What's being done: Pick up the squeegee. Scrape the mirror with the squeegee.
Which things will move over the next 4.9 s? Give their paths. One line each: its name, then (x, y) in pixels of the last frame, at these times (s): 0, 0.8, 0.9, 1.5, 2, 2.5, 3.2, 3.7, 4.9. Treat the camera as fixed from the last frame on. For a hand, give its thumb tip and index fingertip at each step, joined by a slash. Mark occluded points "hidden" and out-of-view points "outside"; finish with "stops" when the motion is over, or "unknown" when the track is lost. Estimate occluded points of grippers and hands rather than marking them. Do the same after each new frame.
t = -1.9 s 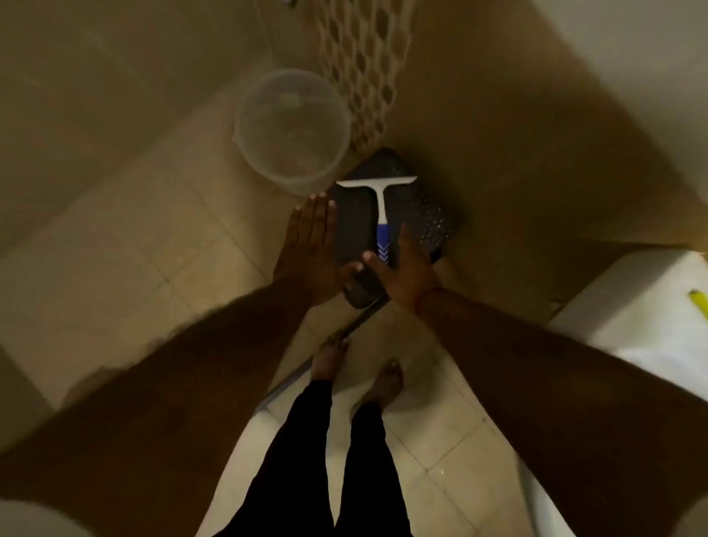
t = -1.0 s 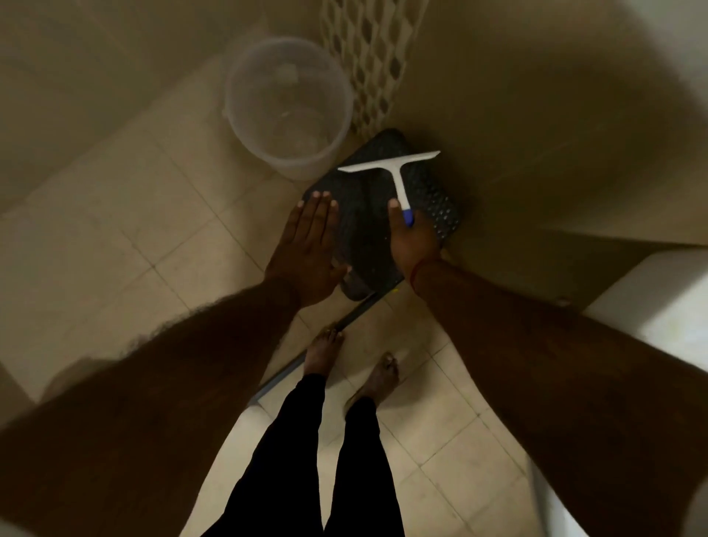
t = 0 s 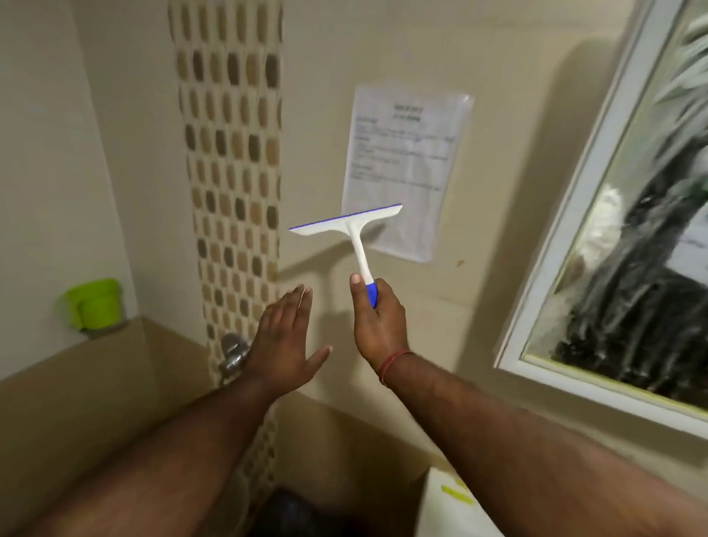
white and blue squeegee: (358, 248) outside outside outside outside outside outside (662, 333) (615, 415)
left hand: (330, 345)/(305, 290) (630, 157)/outside (643, 158)/outside (604, 191)/outside (575, 176)/outside (570, 230)/(646, 39) (535, 294)/(598, 156) (523, 333)/(569, 221) (486, 375)/(538, 308)
right hand: (359, 276)/(367, 308) outside outside outside outside outside (701, 287)/(651, 284) (655, 357)/(609, 371) (608, 436)/(578, 456)

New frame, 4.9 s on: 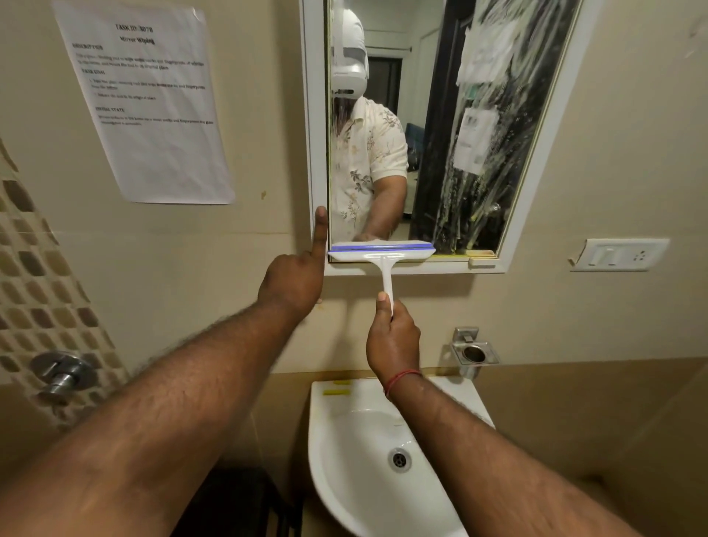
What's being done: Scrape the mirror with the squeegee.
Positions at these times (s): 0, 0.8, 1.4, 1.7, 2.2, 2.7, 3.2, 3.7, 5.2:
white and blue squeegee: (387, 277) (427, 238) outside outside outside outside outside (526, 44) hidden
left hand: (308, 285)/(323, 213) (329, 232)/(320, 176) (338, 92)/outside (319, 114)/outside (314, 121)/outside (322, 121)/outside (336, 118)/outside (341, 165)/(300, 3) (325, 325)/(315, 244)
right hand: (388, 294)/(375, 317) (432, 250)/(411, 271) outside outside outside outside outside (532, 44)/(539, 17) unknown

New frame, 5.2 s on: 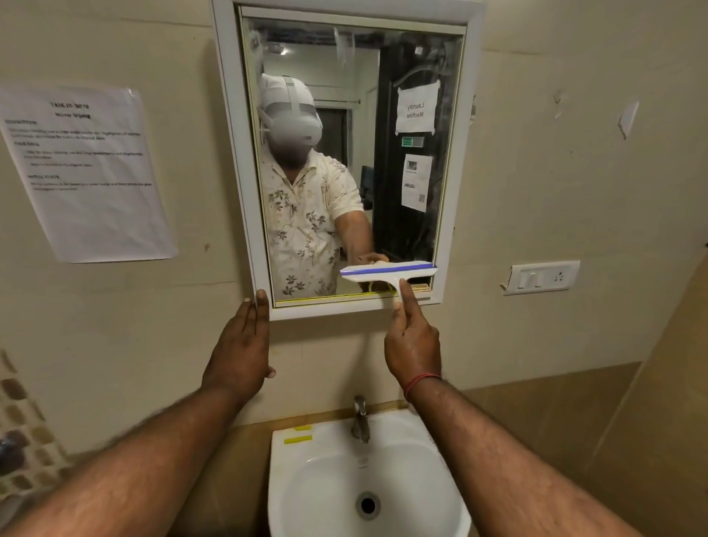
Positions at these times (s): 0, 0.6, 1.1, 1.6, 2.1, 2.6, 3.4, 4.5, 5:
white and blue squeegee: hidden (398, 301) (400, 303) (383, 163) (353, 29) (347, 17) (353, 184) (347, 306) (348, 311)
left hand: (272, 371)/(256, 291) (280, 374)/(251, 296) (279, 396)/(253, 307) (276, 236)/(230, 114) (251, 160)/(216, 2) (252, 162)/(220, 12) (260, 260)/(243, 142) (266, 378)/(260, 300) (272, 376)/(247, 285)

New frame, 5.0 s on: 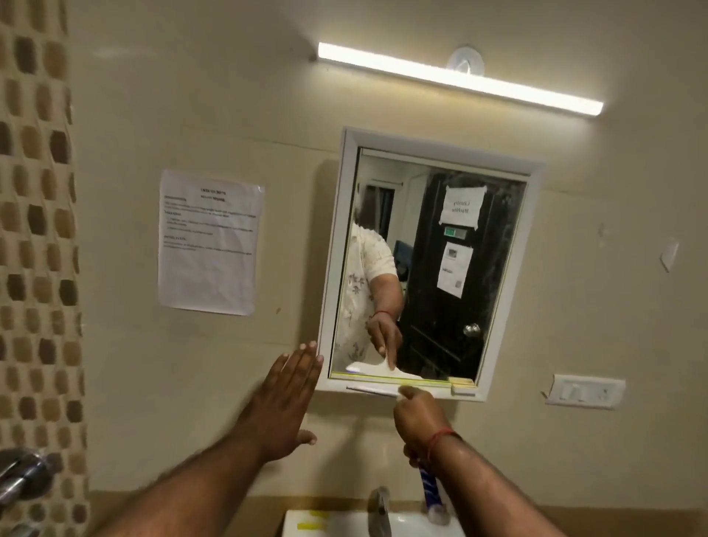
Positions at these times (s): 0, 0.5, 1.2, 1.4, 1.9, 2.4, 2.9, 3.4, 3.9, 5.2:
white and blue squeegee: (400, 396) (397, 288) (373, 204) (375, 207) (376, 210) (375, 211) (374, 210) (374, 211) (412, 216) (504, 249)
left hand: (321, 449)/(316, 355) (349, 285)/(337, 208) (344, 229)/(343, 124) (344, 233)/(346, 125) (343, 237)/(347, 130) (344, 239)/(347, 131) (344, 241)/(347, 134) (344, 242)/(342, 138) (341, 244)/(355, 151) (334, 259)/(355, 164)
right hand: (406, 399)/(402, 381) (404, 298)/(401, 270) (379, 211)/(352, 191) (379, 210)/(355, 191) (379, 214)/(356, 194) (376, 210)/(355, 196) (371, 218)/(356, 196) (369, 217)/(357, 195) (409, 221)/(396, 200) (509, 255)/(493, 232)

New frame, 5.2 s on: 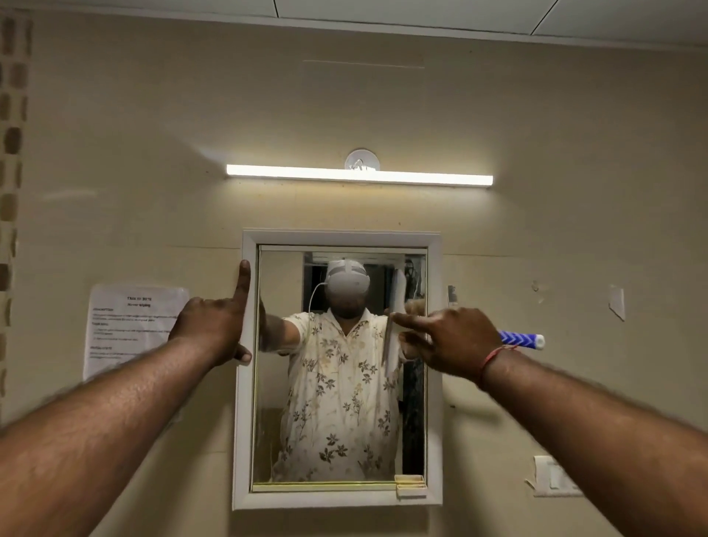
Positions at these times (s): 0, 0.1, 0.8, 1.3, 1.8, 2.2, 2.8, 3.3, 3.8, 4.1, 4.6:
white and blue squeegee: (403, 322) (374, 345) (262, 381) (260, 384) (260, 387) (270, 389) (267, 389) (314, 387) (415, 398) (414, 398) (316, 427)
left hand: (241, 352)/(242, 260) (241, 354)/(242, 263) (243, 400)/(239, 297) (246, 399)/(239, 304) (247, 405)/(239, 307) (246, 407)/(241, 309) (248, 407)/(241, 310) (248, 408)/(242, 315) (247, 415)/(241, 317) (245, 418)/(241, 320) (243, 428)/(240, 327)
right hand: (404, 328)/(392, 306) (373, 356)/(361, 334) (253, 392)/(246, 367) (255, 395)/(249, 372) (253, 396)/(246, 373) (268, 403)/(261, 379) (260, 401)/(253, 379) (308, 400)/(301, 376) (409, 404)/(400, 375) (407, 404)/(401, 373) (311, 442)/(303, 413)

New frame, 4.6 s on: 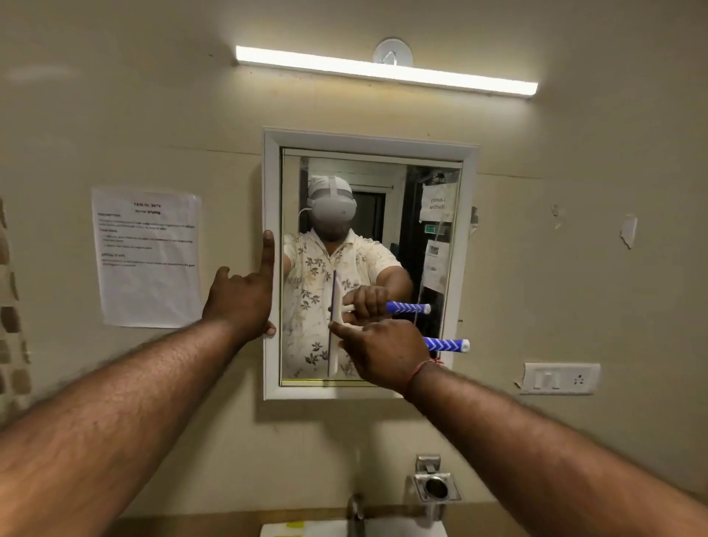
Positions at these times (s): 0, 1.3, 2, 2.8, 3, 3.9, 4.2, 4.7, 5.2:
white and blue squeegee: (347, 331) (294, 342) (296, 342) (375, 341) (403, 343) (444, 328) (465, 296) (431, 206) (413, 164)
left hand: (273, 332)/(269, 236) (272, 360)/(266, 262) (275, 361)/(268, 264) (276, 361)/(271, 270) (277, 359)/(273, 270) (277, 353)/(271, 271) (272, 362)/(264, 257) (286, 270)/(262, 141) (277, 266)/(254, 142)
right hand: (343, 344)/(334, 319) (294, 347)/(280, 326) (292, 354)/(281, 328) (373, 354)/(359, 331) (407, 360)/(389, 332) (443, 338)/(434, 311) (465, 295)/(458, 278) (433, 206)/(435, 184) (412, 157)/(419, 144)

